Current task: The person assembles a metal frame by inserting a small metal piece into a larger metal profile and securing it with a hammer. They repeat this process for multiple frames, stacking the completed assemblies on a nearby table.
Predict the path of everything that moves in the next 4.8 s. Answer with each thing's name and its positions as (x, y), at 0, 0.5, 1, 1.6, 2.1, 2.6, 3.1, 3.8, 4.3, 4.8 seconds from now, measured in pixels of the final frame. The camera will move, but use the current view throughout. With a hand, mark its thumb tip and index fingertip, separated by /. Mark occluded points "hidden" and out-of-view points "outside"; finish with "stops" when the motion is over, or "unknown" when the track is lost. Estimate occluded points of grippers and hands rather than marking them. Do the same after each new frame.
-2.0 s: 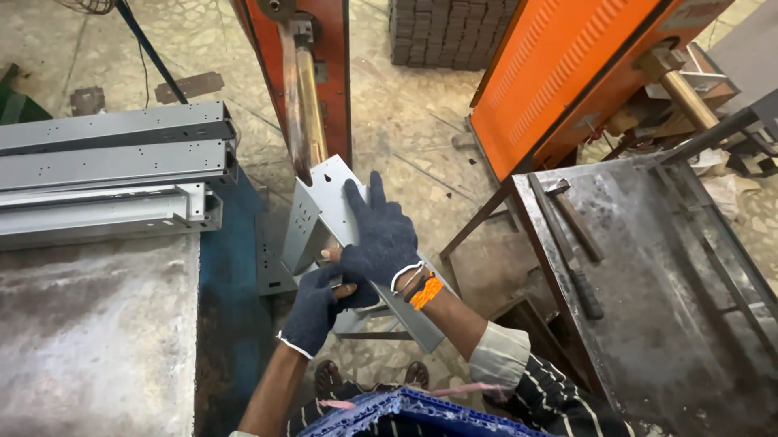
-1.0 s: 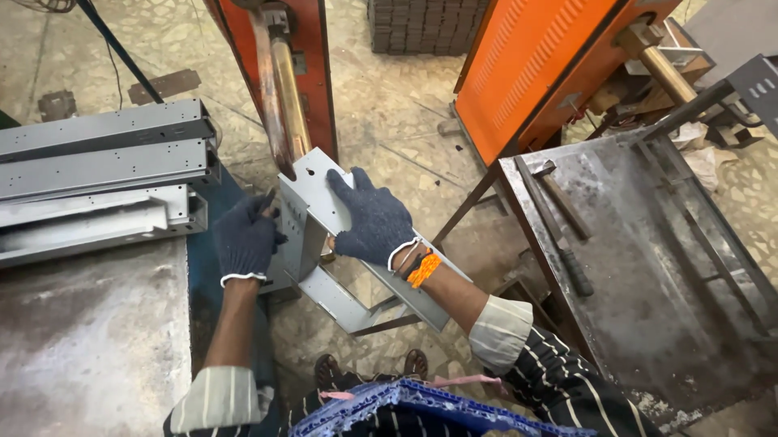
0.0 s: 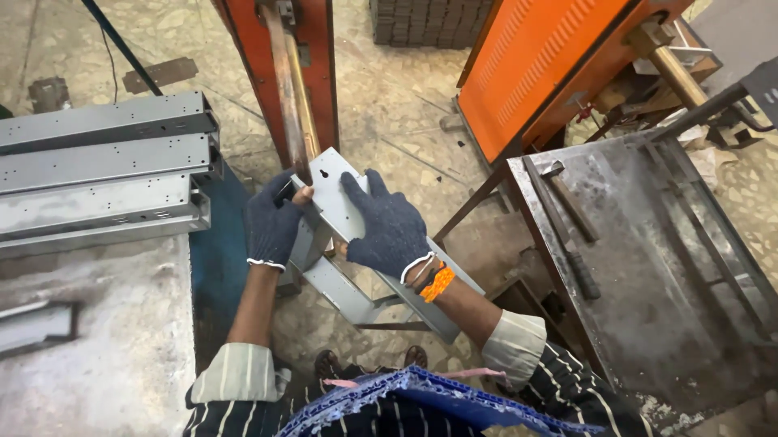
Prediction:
left hand: (310, 191)/(295, 172) (313, 186)/(303, 165) (315, 186)/(308, 165) (313, 183)/(301, 155) (299, 179)/(297, 152) (300, 181)/(298, 169) (300, 185)/(293, 166) (302, 182)/(302, 173) (334, 228)/(299, 177) (316, 201)/(299, 178)

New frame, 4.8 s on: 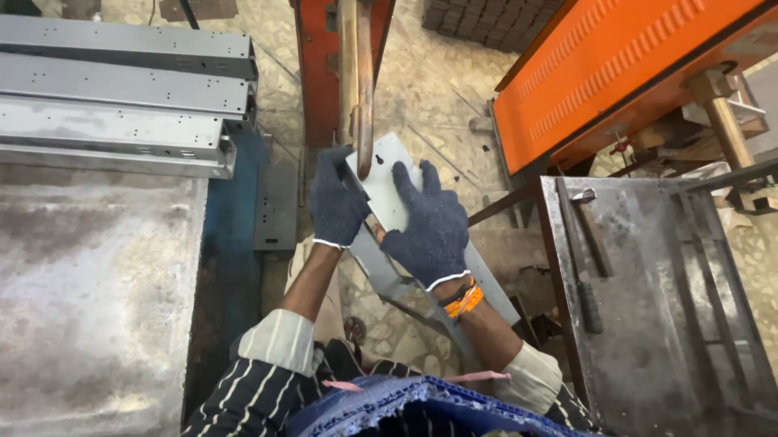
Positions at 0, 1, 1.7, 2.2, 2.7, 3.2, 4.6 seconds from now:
grey sheet-metal frame: (399, 233) (398, 233) (400, 218) (402, 218) (425, 209) (436, 204) (416, 235)
left hand: (357, 179)/(346, 152) (376, 181)/(346, 159) (372, 166)/(345, 141) (385, 171)/(345, 139) (392, 203)/(353, 164) (397, 210)/(355, 180) (392, 214)/(368, 163)
right hand: (378, 232)/(398, 165) (379, 231)/(395, 164) (379, 220)/(397, 151) (383, 223)/(395, 153) (412, 223)/(410, 158) (432, 231)/(406, 166) (404, 245)/(420, 177)

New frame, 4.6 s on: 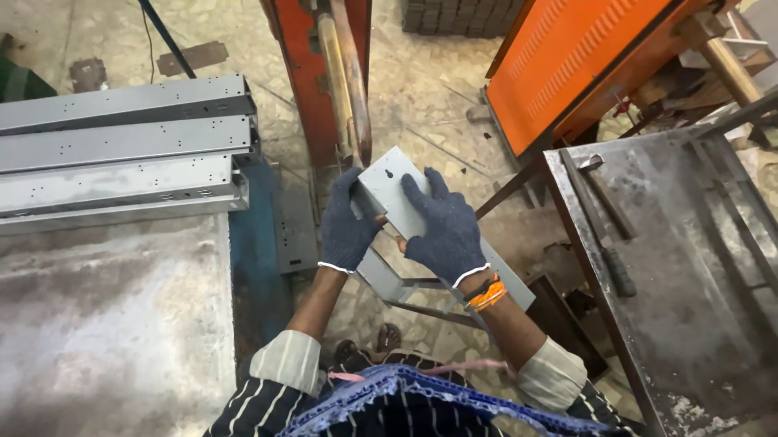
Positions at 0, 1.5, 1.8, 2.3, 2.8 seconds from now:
grey sheet-metal frame: (413, 233) (434, 212) (416, 217) (406, 238) (418, 256)
left hand: (388, 217)/(356, 173) (394, 214)/(362, 184) (384, 208)/(350, 169) (380, 219)/(355, 177) (384, 247)/(358, 197)
right hand: (403, 244)/(405, 177) (420, 226)/(398, 164) (407, 236)/(393, 170) (390, 245)/(424, 168) (395, 263)/(443, 182)

